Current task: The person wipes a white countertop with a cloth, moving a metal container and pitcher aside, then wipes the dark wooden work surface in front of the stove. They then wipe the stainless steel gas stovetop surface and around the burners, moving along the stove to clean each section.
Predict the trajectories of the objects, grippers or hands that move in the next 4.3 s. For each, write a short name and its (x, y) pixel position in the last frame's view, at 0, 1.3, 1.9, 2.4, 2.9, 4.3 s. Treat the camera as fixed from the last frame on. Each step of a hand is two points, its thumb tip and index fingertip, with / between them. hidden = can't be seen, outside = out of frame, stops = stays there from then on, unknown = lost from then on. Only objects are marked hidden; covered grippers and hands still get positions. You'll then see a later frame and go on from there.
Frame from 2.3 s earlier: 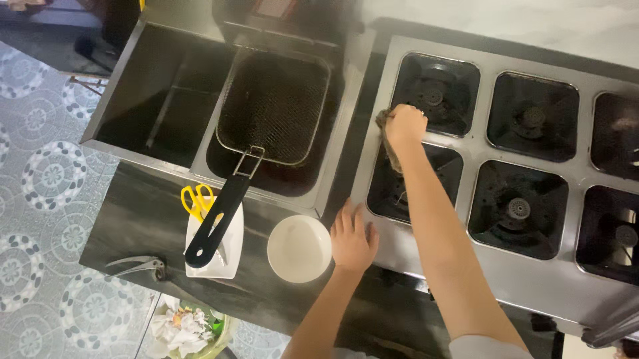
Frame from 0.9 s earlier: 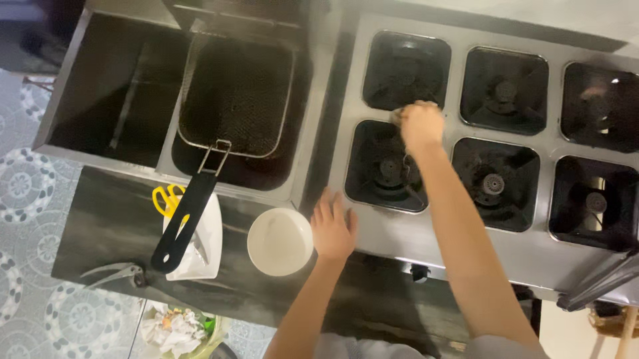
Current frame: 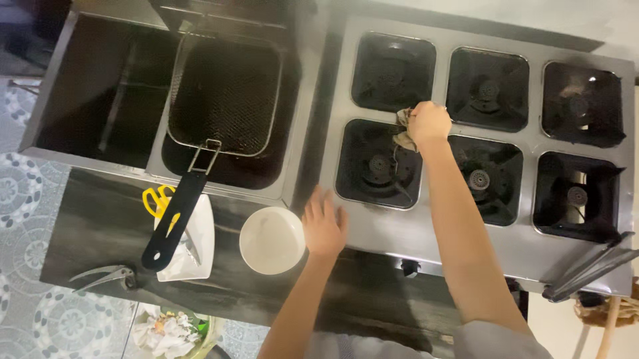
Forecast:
beige-grey wiping cloth: (405, 130) (397, 127) (369, 111) (401, 129) (350, 113) (365, 126)
right hand: (415, 113)/(416, 114) (406, 122)/(412, 117) (374, 109)/(374, 112) (408, 120)/(411, 116) (356, 108)/(353, 109) (347, 116)/(342, 115)

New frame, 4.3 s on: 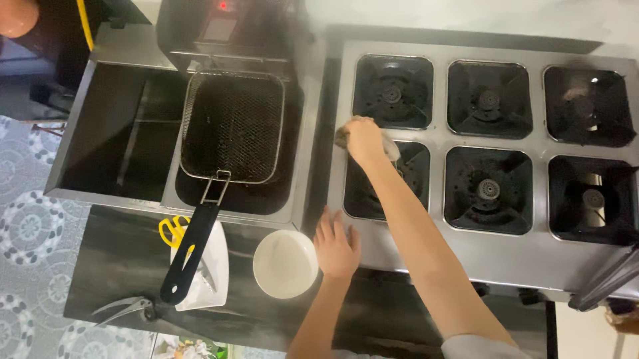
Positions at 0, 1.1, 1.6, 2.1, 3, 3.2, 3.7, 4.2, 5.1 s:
beige-grey wiping cloth: (364, 143) (363, 193) (421, 256) (544, 274) (524, 278) stops
metal tongs: (607, 280) (607, 280) (607, 280) (607, 280) (607, 280) (607, 280) (631, 280) (421, 238) (298, 271)
left hand: (352, 228)/(338, 211) (344, 236)/(326, 220) (359, 246)/(340, 226) (351, 238)/(342, 226) (419, 263)/(417, 238) (447, 268)/(448, 249) (540, 314)/(556, 288) (408, 265)/(403, 250) (323, 292)/(317, 286)
right hand: (348, 133)/(343, 133) (339, 224)/(340, 222) (381, 257)/(379, 249) (521, 253)/(531, 251) (555, 257)/(561, 251) (574, 275)/outside (582, 297)/(620, 298) (420, 279)/(431, 256) (330, 293)/(330, 263)

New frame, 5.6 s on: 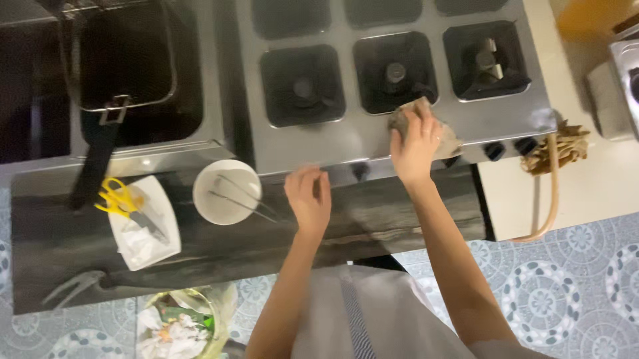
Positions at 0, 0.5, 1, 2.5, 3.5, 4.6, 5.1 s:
beige-grey wiping cloth: (423, 127) (462, 128) (452, 137) (466, 122) (467, 116) (444, 117) (444, 121)
left hand: (324, 175)/(319, 174) (396, 154)/(394, 151) (392, 124)/(388, 117) (397, 129)/(391, 118) (396, 126)/(393, 121) (392, 120)/(387, 118) (389, 115)/(385, 116)
right hand: (394, 133)/(399, 117) (453, 130)/(460, 119) (416, 134)/(417, 128) (422, 109)/(425, 97) (426, 105)/(427, 90) (408, 113)/(406, 98) (405, 113)/(403, 103)

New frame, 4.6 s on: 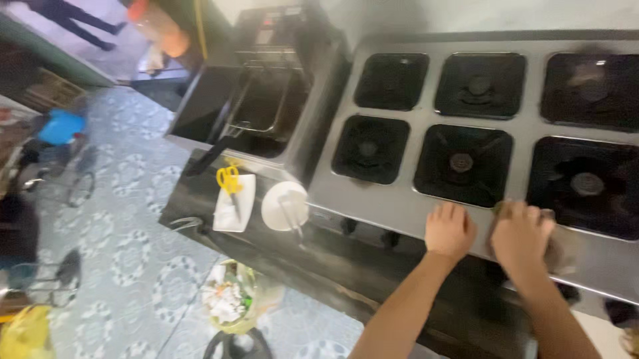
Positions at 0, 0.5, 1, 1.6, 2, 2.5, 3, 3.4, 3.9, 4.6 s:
beige-grey wiping cloth: (549, 242) (543, 247) (555, 259) (554, 260) (602, 280) (623, 284) (594, 279) outside (583, 272) (607, 282)
left hand: (469, 218)/(463, 214) (466, 213)/(461, 211) (470, 225)/(463, 221) (469, 225)/(464, 221) (470, 227)/(465, 223) (466, 229)/(463, 224) (466, 230)/(461, 226) (464, 230)/(460, 227) (467, 231)/(461, 226) (469, 231)/(465, 226)
right hand: (505, 219)/(510, 202) (497, 218)/(501, 206) (506, 241)/(511, 222) (500, 243)/(505, 222) (546, 260)/(555, 232) (580, 272)/(576, 239) (535, 256)/(538, 230) (611, 279)/(603, 250) (532, 258)/(530, 229) (553, 265)/(564, 239)

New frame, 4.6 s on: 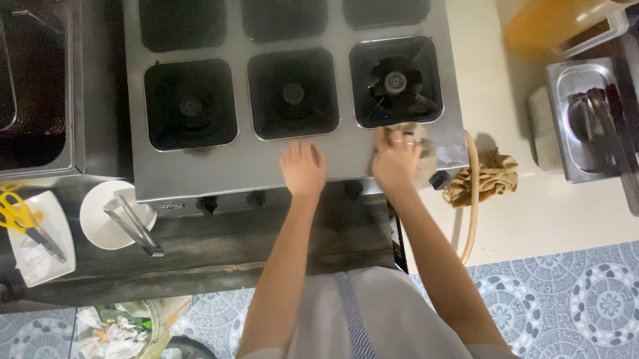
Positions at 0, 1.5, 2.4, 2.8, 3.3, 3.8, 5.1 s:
beige-grey wiping cloth: (413, 150) (444, 142) (461, 147) (446, 94) (458, 147) (437, 84) (433, 70)
left hand: (316, 149)/(311, 146) (313, 153)/(309, 148) (386, 156)/(381, 144) (386, 159)/(382, 146) (388, 162)/(380, 147) (387, 164)/(379, 149) (382, 159)/(368, 144)
right hand: (381, 152)/(382, 128) (424, 154)/(420, 129) (446, 159)/(441, 137) (442, 94)/(443, 88) (447, 155)/(452, 146) (434, 85)/(441, 79) (428, 56)/(433, 49)

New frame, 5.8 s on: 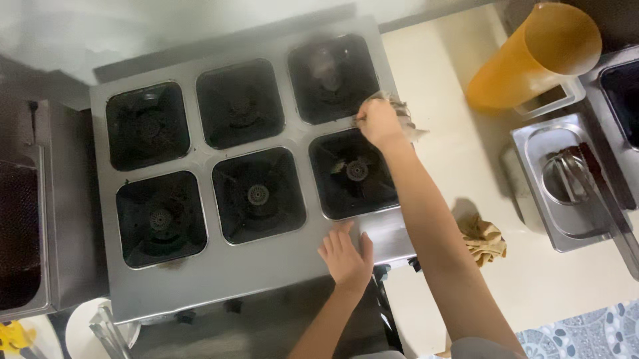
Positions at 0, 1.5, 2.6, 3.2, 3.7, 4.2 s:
beige-grey wiping cloth: (397, 118) (361, 119) (324, 121) (341, 166) (325, 129) (315, 122)
left hand: (365, 236)/(350, 223) (317, 239)/(301, 227) (325, 237)/(311, 225) (325, 236)/(311, 224) (326, 236)/(312, 224) (330, 235)/(318, 225)
right hand: (359, 122)/(359, 118) (345, 122)/(347, 118) (314, 153)/(312, 155) (321, 195)/(320, 194) (296, 124)/(296, 127) (289, 128)/(288, 125)

